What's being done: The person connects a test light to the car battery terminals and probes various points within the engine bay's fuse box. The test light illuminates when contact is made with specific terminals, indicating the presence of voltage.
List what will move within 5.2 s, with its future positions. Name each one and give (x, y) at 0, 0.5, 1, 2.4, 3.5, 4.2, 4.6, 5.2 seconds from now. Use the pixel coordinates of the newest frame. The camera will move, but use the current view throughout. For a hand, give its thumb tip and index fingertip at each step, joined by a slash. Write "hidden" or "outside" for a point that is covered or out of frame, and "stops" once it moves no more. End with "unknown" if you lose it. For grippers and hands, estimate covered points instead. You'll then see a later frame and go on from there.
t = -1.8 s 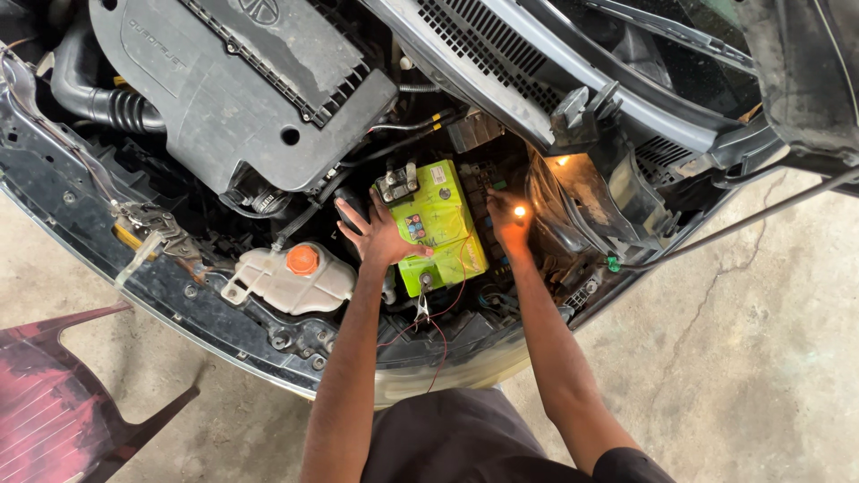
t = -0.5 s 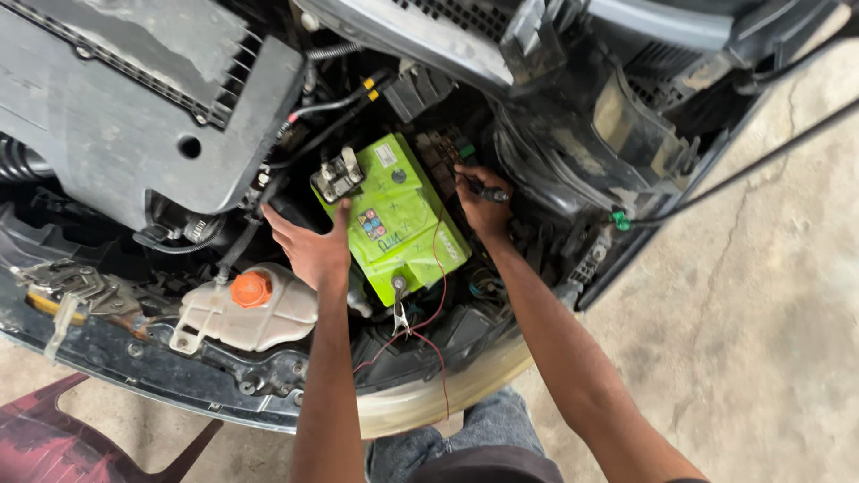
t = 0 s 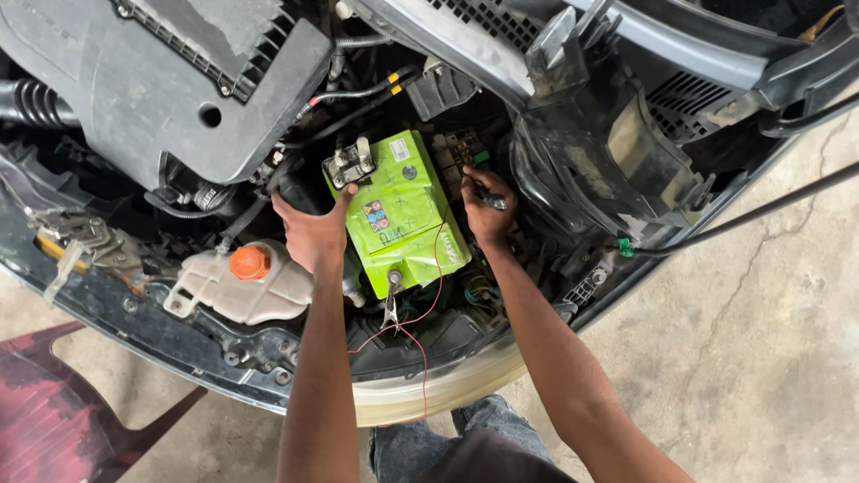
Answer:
black test light probe with red lead: (489, 199) (490, 198) (493, 199) (487, 197) (493, 203) (491, 200) (493, 221) (489, 216)
right hand: (464, 181)/(466, 167) (466, 179)/(465, 169) (469, 180)/(469, 170) (464, 183)/(467, 173) (467, 185)/(465, 176) (463, 187)/(467, 174) (468, 192)/(475, 190) (465, 193)/(471, 191)

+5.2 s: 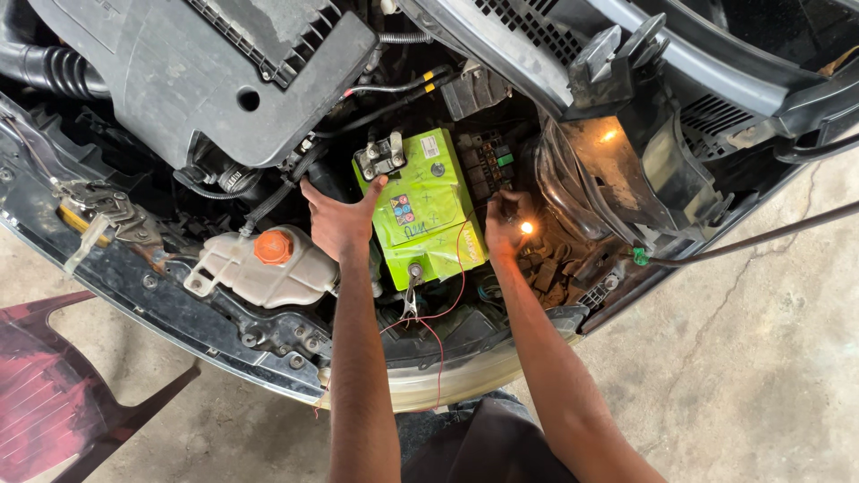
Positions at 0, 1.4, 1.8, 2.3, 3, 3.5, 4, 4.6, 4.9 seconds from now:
black test light probe with red lead: (517, 220) (548, 218) (535, 221) stops
right hand: (495, 196)/(502, 194) (523, 210)/(511, 195) (514, 212)/(510, 197) stops

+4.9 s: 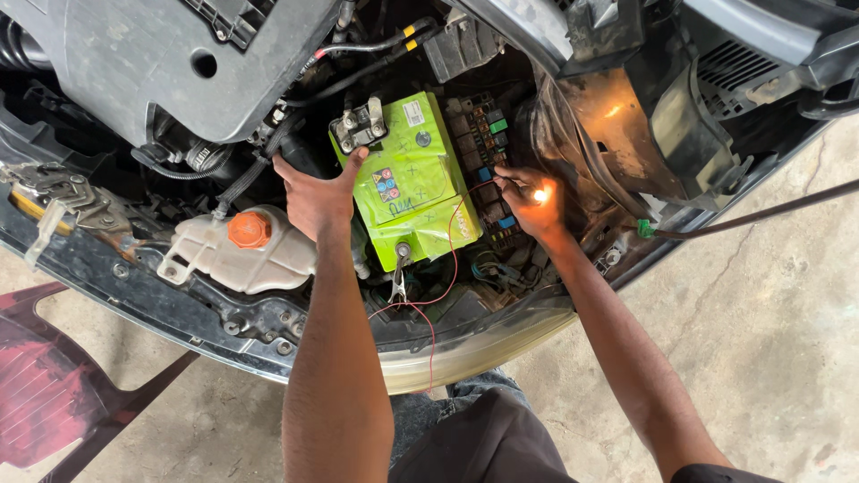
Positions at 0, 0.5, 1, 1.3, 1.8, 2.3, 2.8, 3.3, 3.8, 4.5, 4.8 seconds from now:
black test light probe with red lead: (532, 193) (534, 194) (534, 194) (533, 193) (534, 196) (533, 196) (547, 201) (541, 202) stops
right hand: (503, 183)/(498, 169) (508, 182)/(506, 171) (509, 181)/(506, 170) (508, 181)/(507, 171) (509, 184)/(507, 173) (507, 186)/(504, 174) (521, 188)/(518, 176) (517, 193)/(512, 181) stops

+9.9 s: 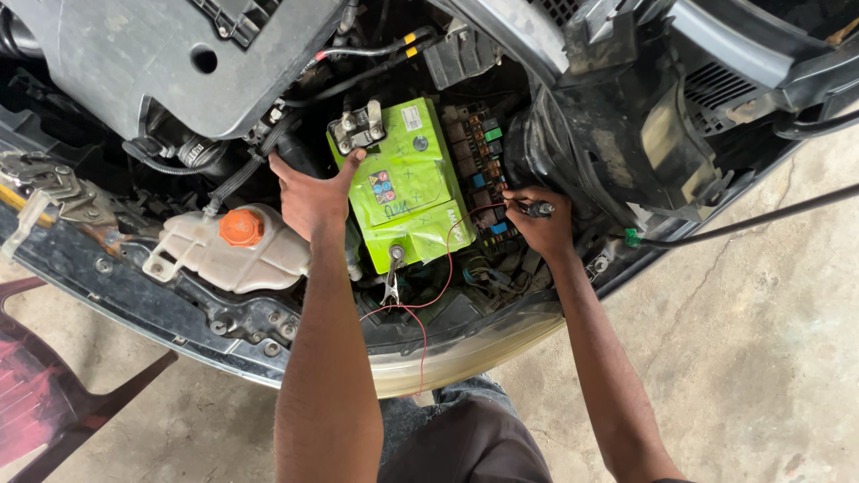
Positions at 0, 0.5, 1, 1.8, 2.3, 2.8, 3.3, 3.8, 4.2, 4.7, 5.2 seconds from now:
black test light probe with red lead: (536, 208) (538, 206) (539, 206) (536, 204) (546, 214) (537, 215) (536, 218) (535, 211) (541, 250) (515, 268) (523, 254)
right hand: (510, 204)/(505, 192) (512, 201)/(507, 192) (513, 200)/(508, 193) (509, 201)/(507, 195) (517, 209)/(512, 197) (512, 211)/(506, 196) (512, 214)/(506, 197) (509, 206)/(505, 193) (519, 243)/(517, 230) (497, 265)/(492, 245) (500, 255)/(493, 238)

